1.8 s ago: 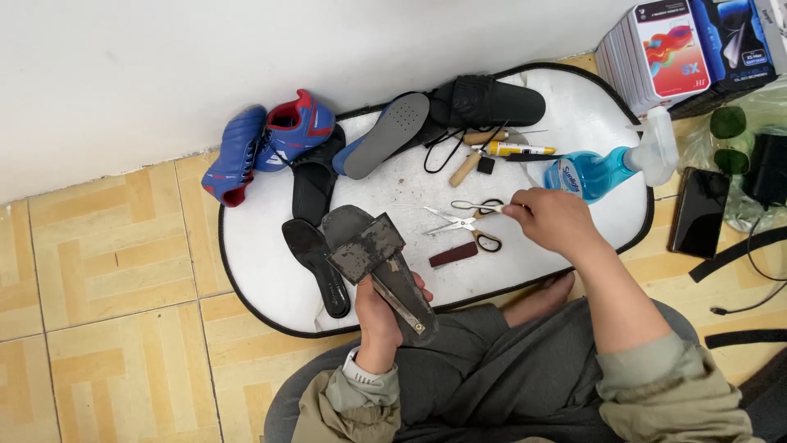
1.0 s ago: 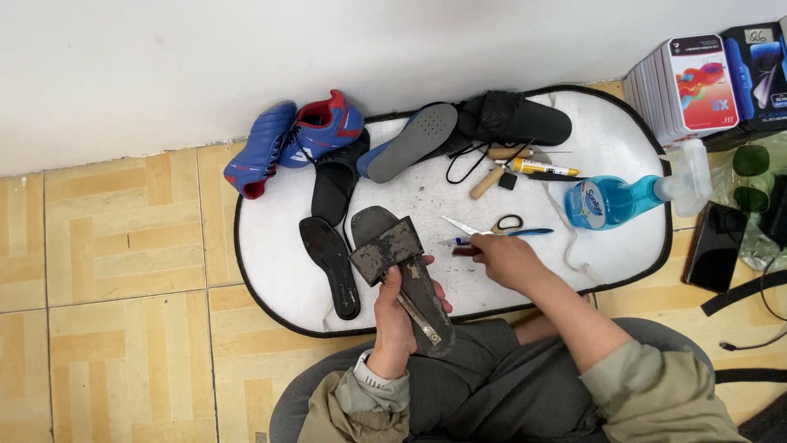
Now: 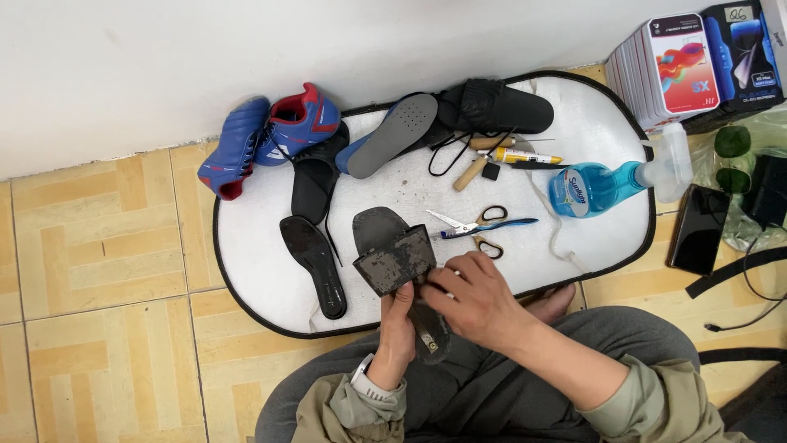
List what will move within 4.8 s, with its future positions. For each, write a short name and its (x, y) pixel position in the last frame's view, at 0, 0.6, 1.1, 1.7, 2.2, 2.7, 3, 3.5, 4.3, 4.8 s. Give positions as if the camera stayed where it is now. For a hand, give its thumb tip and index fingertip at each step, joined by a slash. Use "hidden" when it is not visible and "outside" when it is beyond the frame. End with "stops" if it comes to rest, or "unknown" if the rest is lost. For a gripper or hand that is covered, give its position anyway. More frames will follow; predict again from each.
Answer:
worn black slide sandal: (403, 276) (408, 282) (413, 282) (406, 281) (420, 285) (418, 285) (420, 286) (419, 283) (412, 279) (413, 278)
reddish-brown sanding block: (440, 283) (445, 274) (456, 260) (462, 273) (460, 279) (459, 276) (454, 280) (452, 277) (441, 287) (435, 288)
left hand: (408, 278)/(393, 260) (406, 285)/(428, 267) (404, 284)/(437, 278) (394, 279)/(421, 271) (400, 278)/(444, 278) (403, 286)/(425, 273) (408, 282)/(444, 274) (411, 285)/(430, 266) (416, 296)/(418, 284) (410, 285)/(418, 275)
right hand: (429, 290)/(425, 288) (429, 289)/(430, 286) (448, 272)/(444, 272) (434, 309)/(441, 301) (444, 287)/(434, 291) (433, 305)/(438, 310) (442, 287)/(437, 294) (432, 306)/(436, 294) (442, 303)/(435, 308) (436, 294)/(429, 311)

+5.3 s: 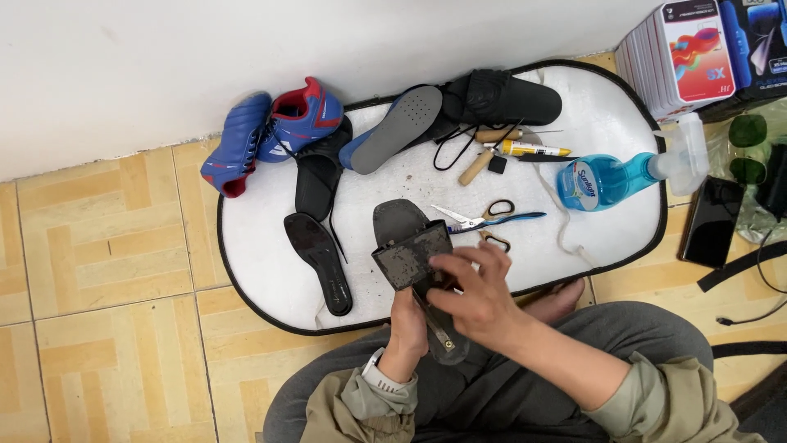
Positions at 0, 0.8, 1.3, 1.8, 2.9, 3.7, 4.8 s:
worn black slide sandal: (419, 276) (419, 274) (419, 276) (417, 277) (424, 288) (432, 292) (439, 289)
reddish-brown sanding block: (449, 281) (463, 249) (451, 269) (445, 283) hidden (473, 281) (493, 229)
left hand: (414, 266)/(426, 254) (376, 247)/(392, 242) (402, 245)/(427, 239) (412, 265)/(445, 258) (417, 280)/(429, 294) (426, 286)/(447, 317) (437, 298)/(441, 293)
right hand: (438, 293)/(432, 301) (450, 255)/(449, 266) (435, 280)/(436, 287) (431, 293)/(428, 302) (430, 336)/(429, 342) (458, 304)/(453, 310) (476, 240)/(473, 247)

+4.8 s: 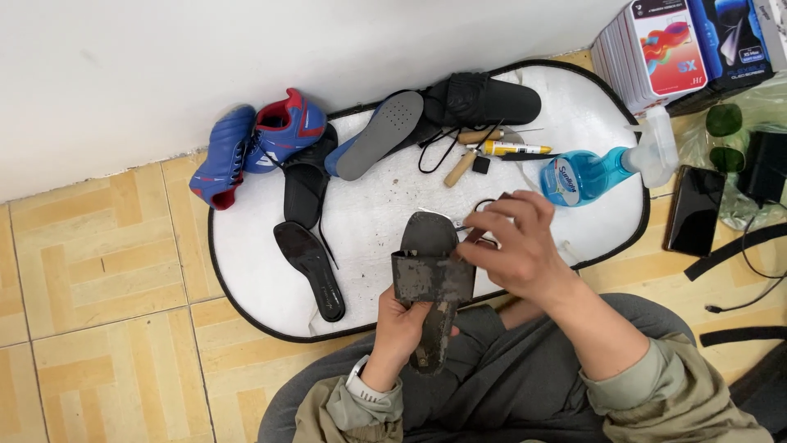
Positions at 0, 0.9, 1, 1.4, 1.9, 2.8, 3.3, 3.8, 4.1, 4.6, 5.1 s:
worn black slide sandal: (433, 288) (441, 294) (446, 294) (456, 300) (454, 296) (449, 324) (437, 316) (433, 311) (435, 318) (445, 304) (446, 317)
reddish-brown sanding block: (482, 226) (463, 247) (480, 220) (497, 206) (468, 230) (454, 267) (441, 280) (448, 266) (452, 258) (459, 244) (462, 262)
left hand: (431, 297)/(435, 292) (443, 281)/(446, 302) (444, 287)/(451, 301) (442, 310)/(451, 297) (459, 304)/(466, 296) (434, 320)/(437, 255) (444, 324)/(456, 272) (446, 317)/(437, 260) (452, 309)/(432, 257) (443, 322)/(437, 259) (432, 318)/(447, 300)
right hand: (466, 238)/(464, 245) (445, 245)/(447, 263) (460, 223)/(462, 239) (492, 207)/(482, 206) (468, 236)/(462, 229) (464, 266)/(455, 261) (436, 293)/(430, 286) (436, 286)/(433, 284) (441, 297)/(434, 295) (455, 250)/(454, 246) (452, 274)/(446, 279)

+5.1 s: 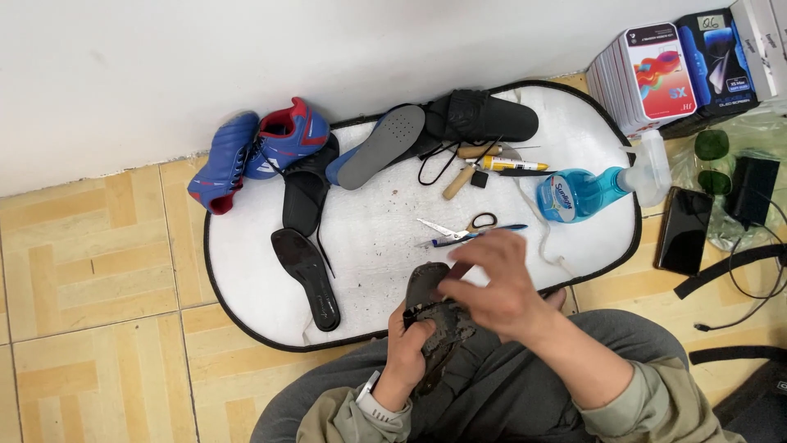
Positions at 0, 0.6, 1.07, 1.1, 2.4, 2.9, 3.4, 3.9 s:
worn black slide sandal: (440, 325) (436, 316) (425, 320) (425, 321) (432, 323) (435, 325) (444, 325) (431, 319)
reddish-brown sanding block: (457, 271) (468, 227) (444, 266) (442, 269) (450, 250) (453, 265) (462, 239) (440, 278)
left hand: (427, 326)/(441, 308) (431, 339)/(425, 276) (425, 338)/(415, 276) (425, 338)/(416, 277) (419, 330)/(429, 301) (421, 331)/(431, 294) (432, 339)/(436, 284) (430, 335)/(433, 282)
right hand: (448, 282)/(442, 287) (459, 240)/(453, 238) (437, 282)/(433, 284) (434, 295)/(430, 295) (434, 266)/(439, 275) (432, 276)/(439, 273) (446, 244)/(447, 246) (431, 286)/(428, 284)

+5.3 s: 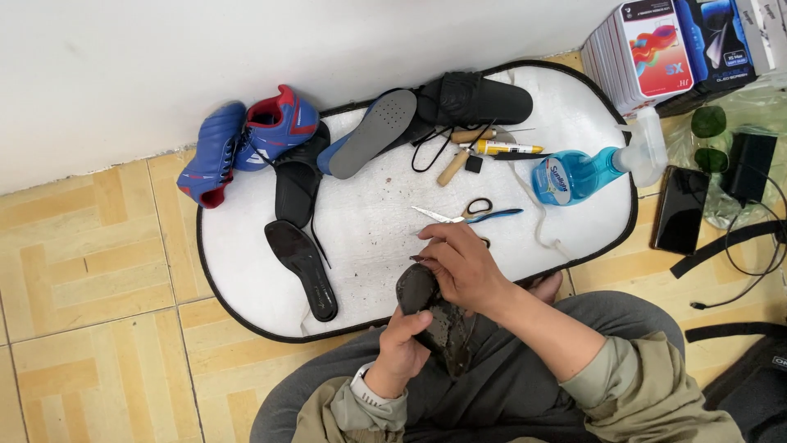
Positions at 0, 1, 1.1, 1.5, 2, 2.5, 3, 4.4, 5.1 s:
worn black slide sandal: (440, 320) (424, 321) (424, 313) (432, 317) (416, 322) (424, 314) (417, 321) (430, 310) (418, 312)
reddish-brown sanding block: (424, 258) (426, 269) (431, 266) (419, 300) (429, 280) (433, 265) (427, 279) (423, 297) (427, 266)
left hand: (425, 318)/(438, 279) (431, 326)/(439, 276) (433, 333)/(442, 268) (430, 324)/(439, 272) (432, 334)/(445, 279) (433, 331)/(443, 271) (432, 332)/(444, 284) (437, 319)/(446, 291) (427, 323)/(438, 270)
right hand: (427, 258)/(423, 255) (408, 304)/(411, 304) (430, 281)/(419, 282) (409, 325)/(407, 331) (408, 315)/(413, 316) (427, 283)/(421, 286) (418, 306)/(419, 310) (406, 322)/(413, 325) (417, 282)/(416, 287)

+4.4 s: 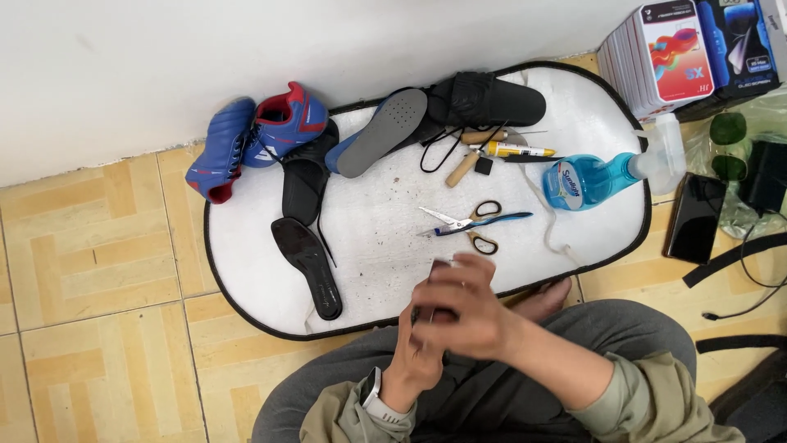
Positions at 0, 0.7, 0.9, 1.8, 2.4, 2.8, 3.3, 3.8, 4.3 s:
worn black slide sandal: (437, 316) (424, 318) (419, 320) (431, 321) (431, 318) (436, 318) (434, 321) (435, 324) (443, 327)
reddish-brown sanding block: (429, 303) (434, 272) (428, 279) (442, 269) (443, 263) (431, 307) (446, 273) (442, 275) (429, 313)
left hand: (444, 326)/(453, 297) (433, 329)/(445, 276) (432, 333)/(443, 280) (437, 335)/(449, 279) (435, 335)/(449, 279) (444, 332)/(452, 297) (438, 338)/(457, 285) stops
right hand: (412, 328)/(419, 331) (424, 288)/(422, 293) (414, 294)/(416, 304) (436, 288)/(430, 291) (443, 284)/(428, 284) (419, 326)/(422, 334) (439, 287)/(429, 296) (430, 294)/(424, 297) (430, 329)/(415, 345)

